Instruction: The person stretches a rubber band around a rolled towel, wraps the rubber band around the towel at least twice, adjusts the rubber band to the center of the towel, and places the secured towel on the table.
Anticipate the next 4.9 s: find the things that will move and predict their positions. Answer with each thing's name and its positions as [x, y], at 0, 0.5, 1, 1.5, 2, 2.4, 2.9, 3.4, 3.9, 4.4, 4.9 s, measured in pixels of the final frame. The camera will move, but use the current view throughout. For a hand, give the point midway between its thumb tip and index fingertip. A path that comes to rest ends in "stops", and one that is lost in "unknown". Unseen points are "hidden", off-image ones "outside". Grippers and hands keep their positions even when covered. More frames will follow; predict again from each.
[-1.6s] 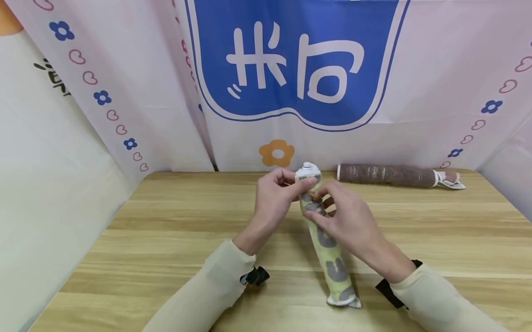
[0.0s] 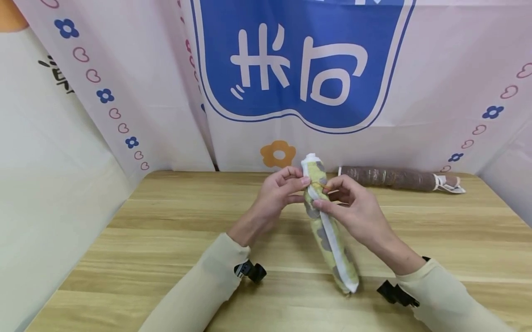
yellow and gray rolled towel: [327, 228] [326, 237] [327, 232] [331, 230] [328, 232] [324, 218] [311, 231] [327, 237] [329, 224] [326, 232] [326, 235]
orange rubber band: [319, 188] [318, 195] [315, 199] [322, 194] [316, 201] [316, 196] [315, 187] [315, 200] [316, 195] [318, 193] [316, 203]
right hand: [312, 197] [309, 202] [311, 202] [311, 201] [309, 206] [306, 206] [309, 200] [308, 205] [307, 205] [310, 199] [310, 206]

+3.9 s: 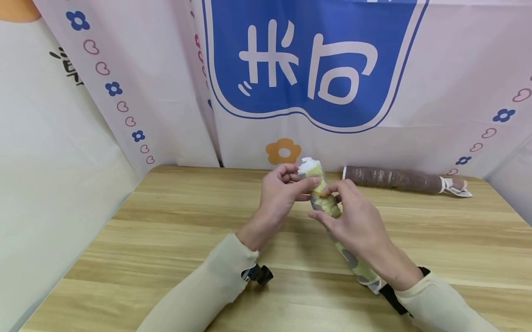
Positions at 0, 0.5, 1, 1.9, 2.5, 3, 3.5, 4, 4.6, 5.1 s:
yellow and gray rolled towel: [333, 223] [330, 231] [330, 234] [327, 228] [328, 226] [328, 227] [322, 225] [327, 227] [318, 226] [325, 223]
orange rubber band: [321, 194] [323, 192] [321, 202] [320, 203] [321, 198] [321, 204] [322, 198] [319, 205] [318, 197] [319, 205]

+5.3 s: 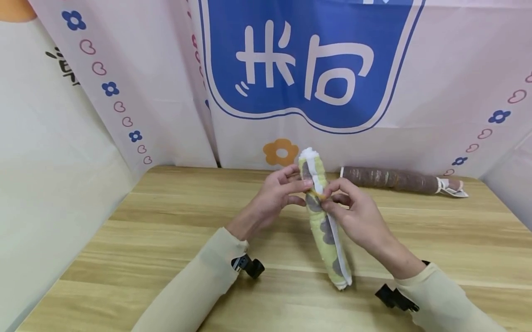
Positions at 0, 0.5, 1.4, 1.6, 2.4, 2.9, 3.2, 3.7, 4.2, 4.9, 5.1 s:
yellow and gray rolled towel: [322, 219] [320, 224] [316, 221] [317, 219] [317, 216] [315, 210] [315, 216] [319, 210] [309, 215] [317, 209] [312, 211]
orange rubber band: [320, 196] [318, 196] [318, 197] [314, 205] [317, 196] [319, 198] [320, 198] [316, 203] stops

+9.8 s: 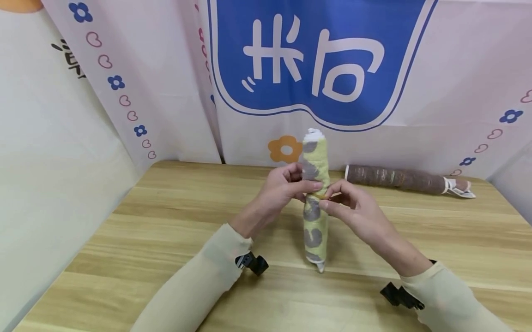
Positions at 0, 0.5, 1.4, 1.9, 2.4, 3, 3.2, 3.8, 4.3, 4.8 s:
yellow and gray rolled towel: [315, 200] [317, 199] [321, 195] [316, 197] [320, 194] [319, 196] [320, 197] [321, 196] [319, 189] [314, 172]
orange rubber band: [318, 197] [317, 203] [322, 202] [321, 197] [321, 199] [318, 206] [320, 201] [321, 201] [320, 191] [321, 180]
left hand: [312, 179] [311, 178] [313, 178] [312, 179] [312, 174] [310, 176] [310, 175] [312, 179] [306, 171] [294, 163]
right hand: [314, 201] [314, 205] [316, 204] [314, 203] [317, 202] [312, 209] [314, 207] [314, 208] [318, 192] [323, 191]

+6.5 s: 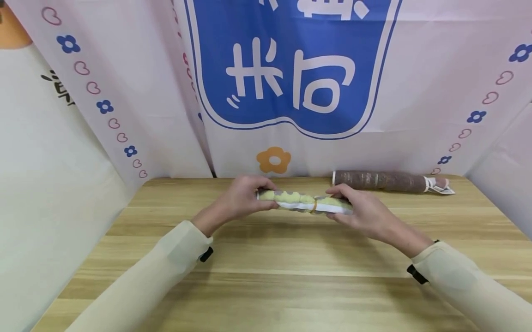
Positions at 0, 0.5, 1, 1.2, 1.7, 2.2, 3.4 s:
yellow and gray rolled towel: [305, 202] [303, 201] [303, 201] [304, 201] [317, 199] [328, 198] [361, 196]
orange rubber band: [315, 205] [308, 203] [308, 204] [310, 204] [322, 201] [333, 201] [366, 198]
left hand: [271, 200] [265, 195] [264, 199] [266, 199] [280, 198] [290, 199] [320, 196]
right hand: [320, 205] [320, 204] [323, 204] [324, 203] [337, 200] [346, 200] [380, 198]

